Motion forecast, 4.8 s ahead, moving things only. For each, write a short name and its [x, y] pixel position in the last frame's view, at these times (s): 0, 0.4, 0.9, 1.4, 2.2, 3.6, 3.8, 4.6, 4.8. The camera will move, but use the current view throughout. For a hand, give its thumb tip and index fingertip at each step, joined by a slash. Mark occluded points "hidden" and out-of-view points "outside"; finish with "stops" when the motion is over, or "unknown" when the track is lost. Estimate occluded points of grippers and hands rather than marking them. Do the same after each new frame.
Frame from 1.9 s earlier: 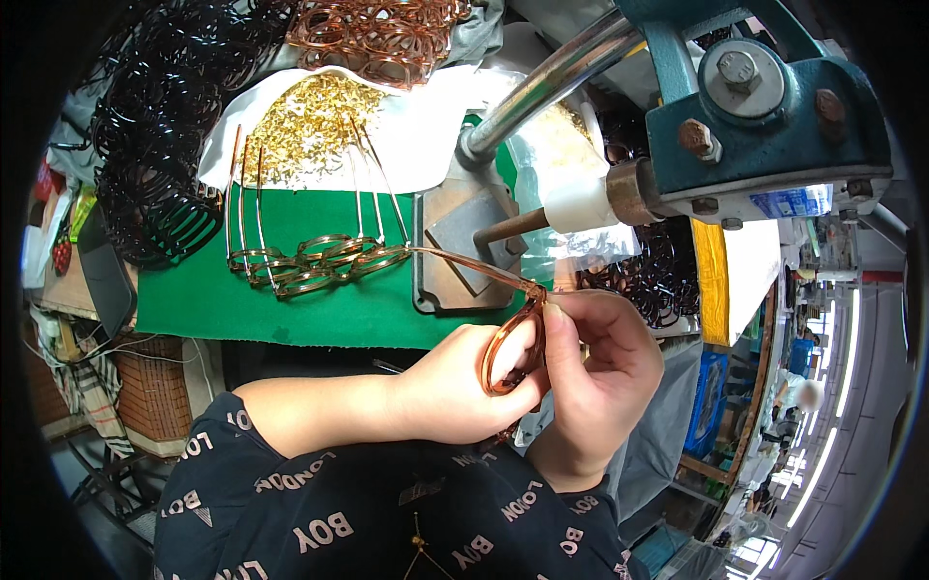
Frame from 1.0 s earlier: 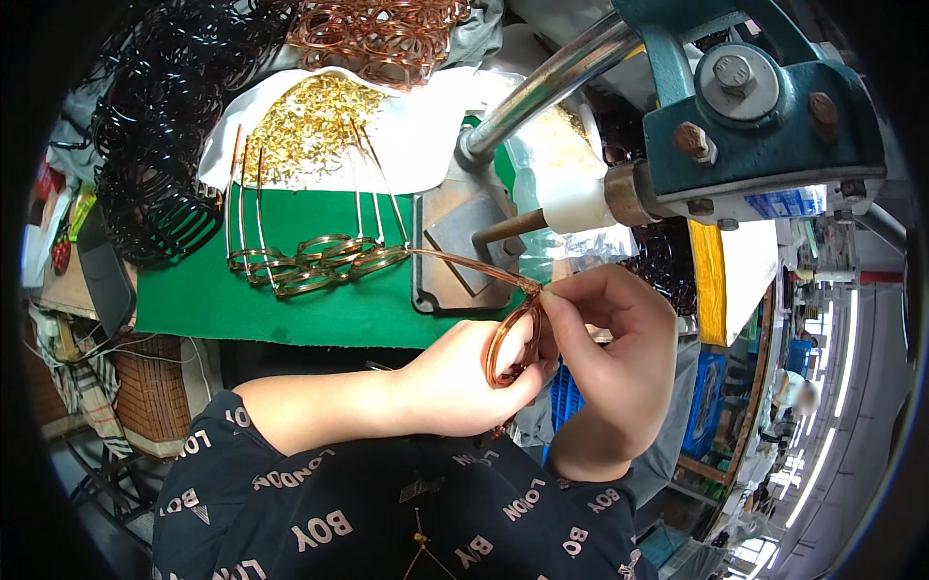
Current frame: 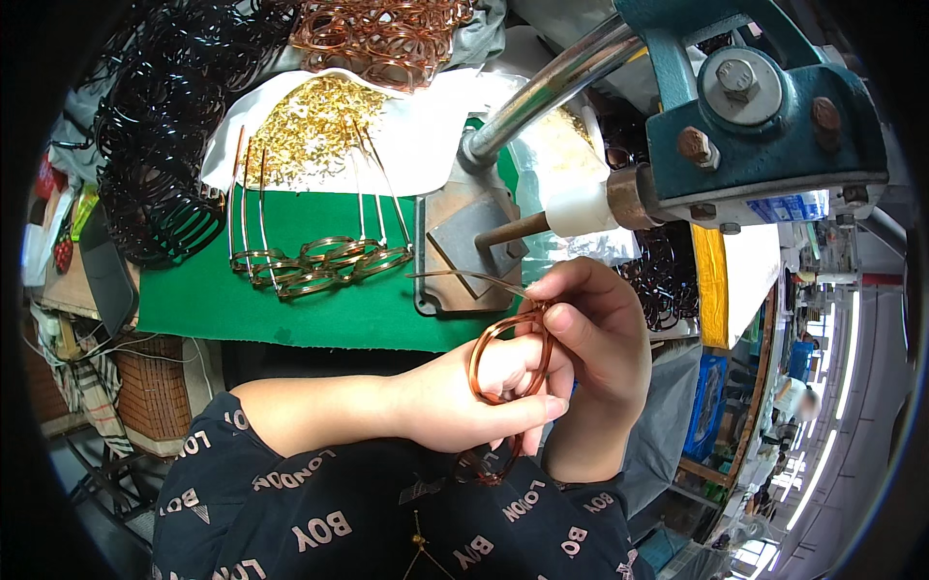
amber eyeglass frame: [518, 384] [518, 386] [518, 387] [517, 393] [514, 383] [482, 379] [484, 375] [510, 354] [505, 357]
left hand: [567, 410]/[555, 407] [561, 414]/[553, 408] [565, 414]/[552, 414] [551, 431]/[545, 422] [550, 409]/[544, 402] [515, 410]/[515, 400] [520, 408]/[516, 400] [523, 376]/[527, 357] [538, 386]/[538, 361]
right hand: [547, 311]/[541, 290] [549, 315]/[539, 295] [547, 325]/[540, 297] [550, 344]/[543, 314] [540, 305]/[534, 292] [536, 306]/[540, 304] [535, 308]/[539, 304] [542, 326]/[553, 320] [541, 326]/[549, 316]

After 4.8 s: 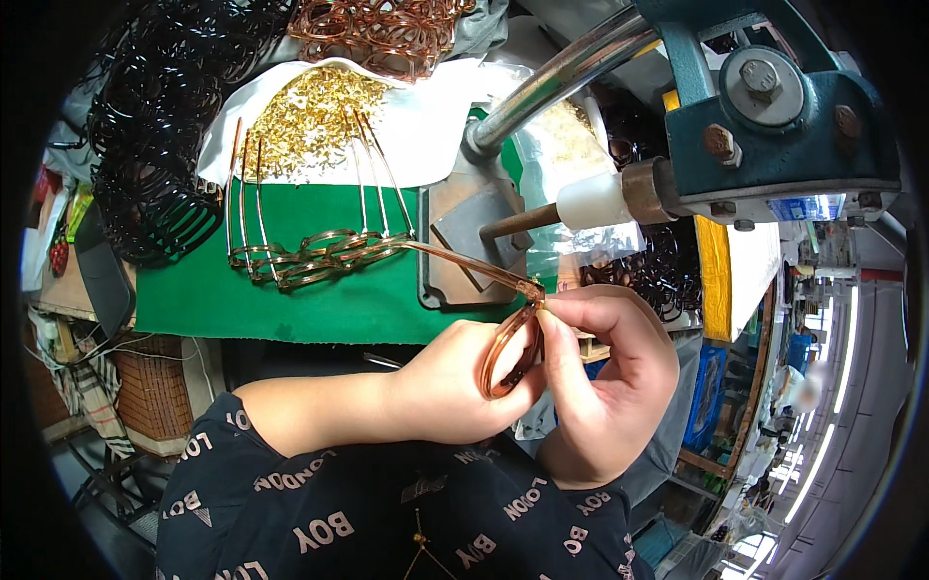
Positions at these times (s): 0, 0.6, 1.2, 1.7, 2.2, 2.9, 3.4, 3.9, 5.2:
amber eyeglass frame: [512, 351] [516, 380] [526, 374] [525, 373] [498, 358] [496, 367] [504, 364] [514, 352] [514, 391]
left hand: [546, 380]/[546, 355] [558, 413]/[546, 410] [572, 404]/[563, 399] [572, 398]/[561, 393] [525, 394]/[519, 382] [521, 399]/[517, 392] [529, 401]/[525, 390] [532, 371]/[535, 347] [556, 433]/[538, 433]
right hand: [551, 320]/[559, 310] [562, 321]/[564, 299] [570, 307]/[574, 286] [562, 296]/[563, 278] [543, 304]/[547, 298] [546, 305]/[550, 307] [545, 305]/[547, 309] [546, 318]/[558, 312] [557, 340]/[558, 317]

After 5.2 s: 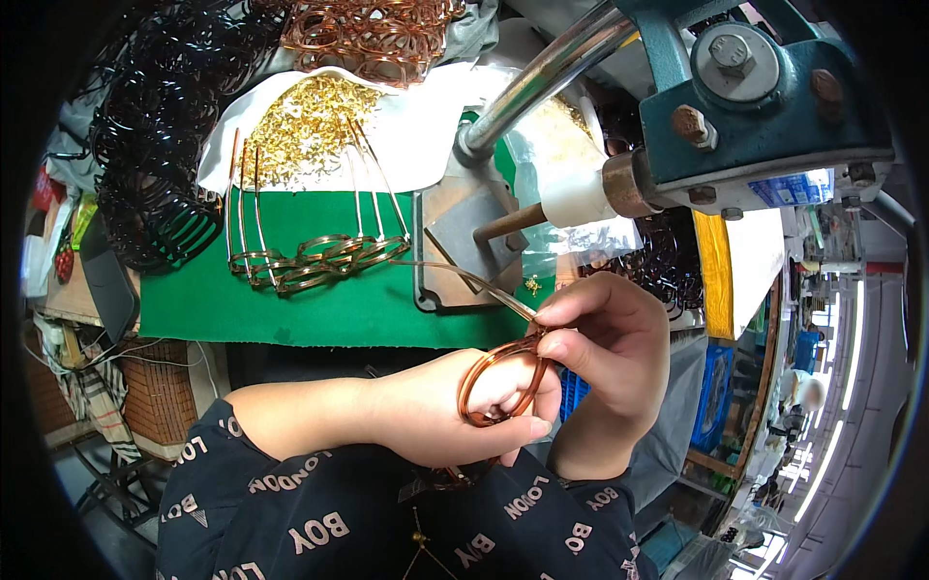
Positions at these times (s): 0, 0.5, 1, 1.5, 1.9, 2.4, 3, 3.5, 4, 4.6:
amber eyeglass frame: [505, 391] [503, 391] [502, 384] [536, 322] [575, 265] [580, 265] [589, 274] [508, 378] [379, 246] hidden
metal press lever: [890, 215] [890, 215] [890, 215] [890, 215] [890, 215] [878, 246] [859, 283] hidden hidden hidden
left hand: [548, 433]/[530, 434] [543, 428]/[528, 430] [557, 411]/[547, 405] [589, 335]/[590, 327] [629, 262]/[626, 298] [647, 260]/[647, 301] [645, 266]/[650, 303] [514, 414]/[477, 402] [371, 265]/[337, 238] outside
right hand: [546, 340]/[546, 316] [538, 338]/[538, 314] [534, 302]/[534, 285] [631, 279]/[595, 250] [686, 299]/[669, 283] unknown

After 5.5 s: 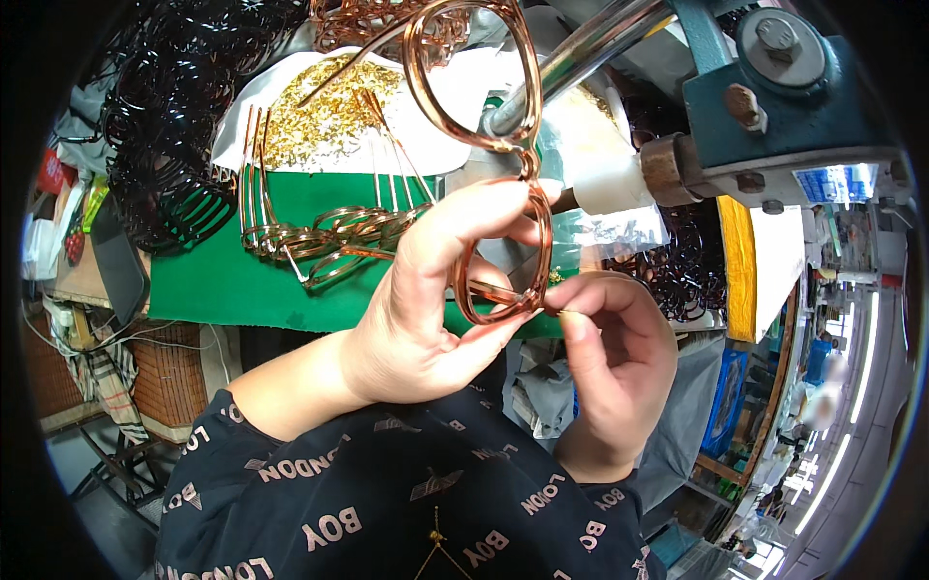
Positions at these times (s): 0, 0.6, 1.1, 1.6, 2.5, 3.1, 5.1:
amber eyeglass frame: [508, 167] [519, 140] [595, 106] [597, 104] [448, 389] [533, 350] [625, 274]
left hand: [518, 315]/[509, 175] [552, 301]/[505, 125] [631, 254]/[572, 87] [634, 233]/[569, 71] [514, 509]/[578, 466] [544, 377]/[552, 354] [685, 279]/[679, 311]
right hand: [564, 314]/[571, 302] [578, 303]/[595, 283] [878, 330]/[878, 298] unknown

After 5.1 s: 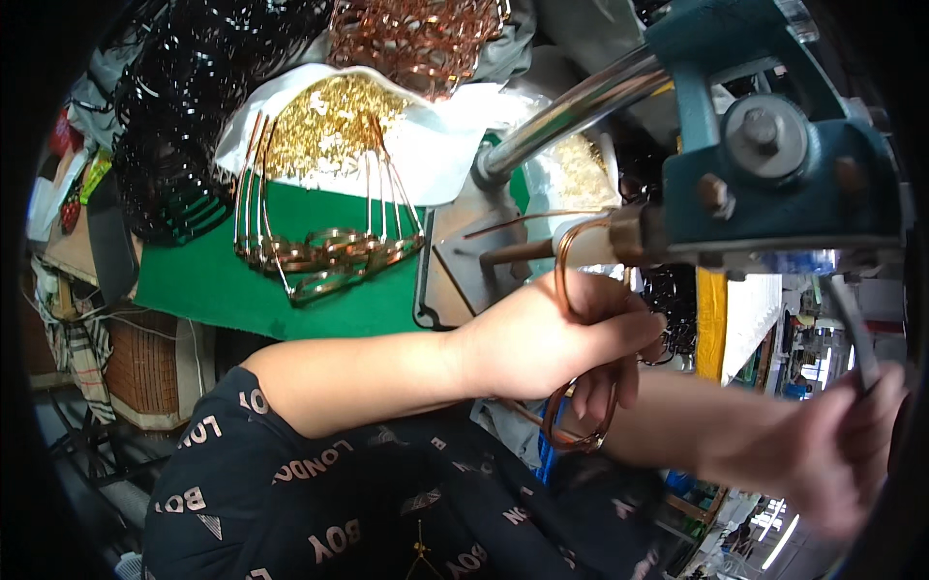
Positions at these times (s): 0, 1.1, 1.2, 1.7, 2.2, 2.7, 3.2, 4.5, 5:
stack of amber eyeglass frames: [327, 257] [326, 270] [319, 269] [291, 297] [709, 461] [735, 250] [743, 271] stops
amber eyeglass frame: hidden hidden hidden hidden hidden hidden [312, 66] [523, 259] [466, 203]
left hand: [645, 334]/[638, 363] [300, 213]/[298, 185] [298, 115]/[306, 83] [360, 35]/outside [367, 26]/outside [327, 25]/outside [304, 37]/[321, 30] [492, 388]/[484, 220] [476, 349]/[448, 166]

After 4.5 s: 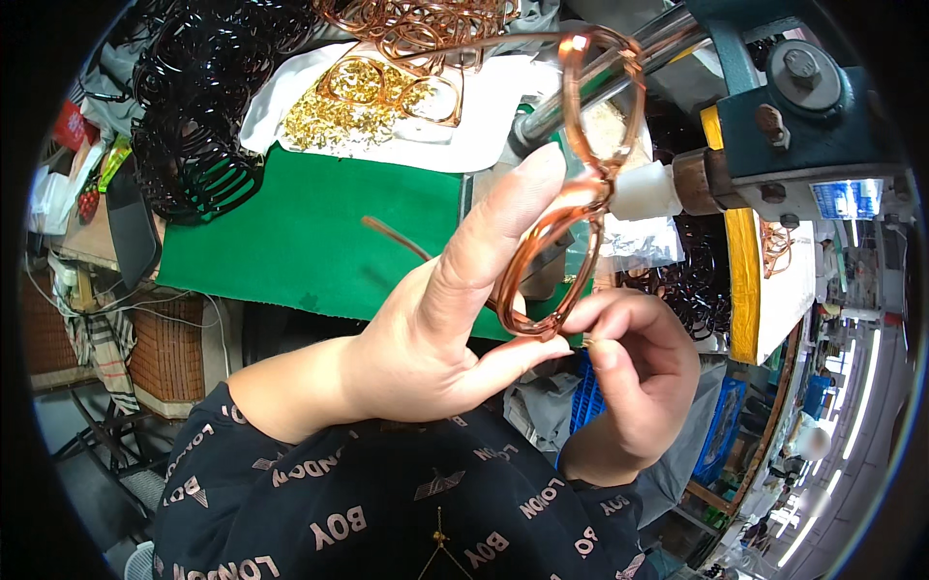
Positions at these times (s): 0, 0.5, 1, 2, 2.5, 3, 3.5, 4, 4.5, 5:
amber eyeglass frame: [584, 196] [523, 136] [47, 197] [137, 129] [243, 106] [332, 82] [343, 98] [362, 103] [435, 117] [466, 140]
left hand: [545, 345]/[550, 143] [531, 300]/[507, 94] unknown
right hand: [589, 345]/[596, 336] [594, 293]/[596, 281] [406, 200]/[407, 186] [588, 281]/[586, 270] [605, 266]/[612, 240] [592, 147]/[621, 136] [606, 142]/[628, 129] [604, 152]/[613, 137] [577, 298]/[578, 291] [584, 317]/[584, 312]

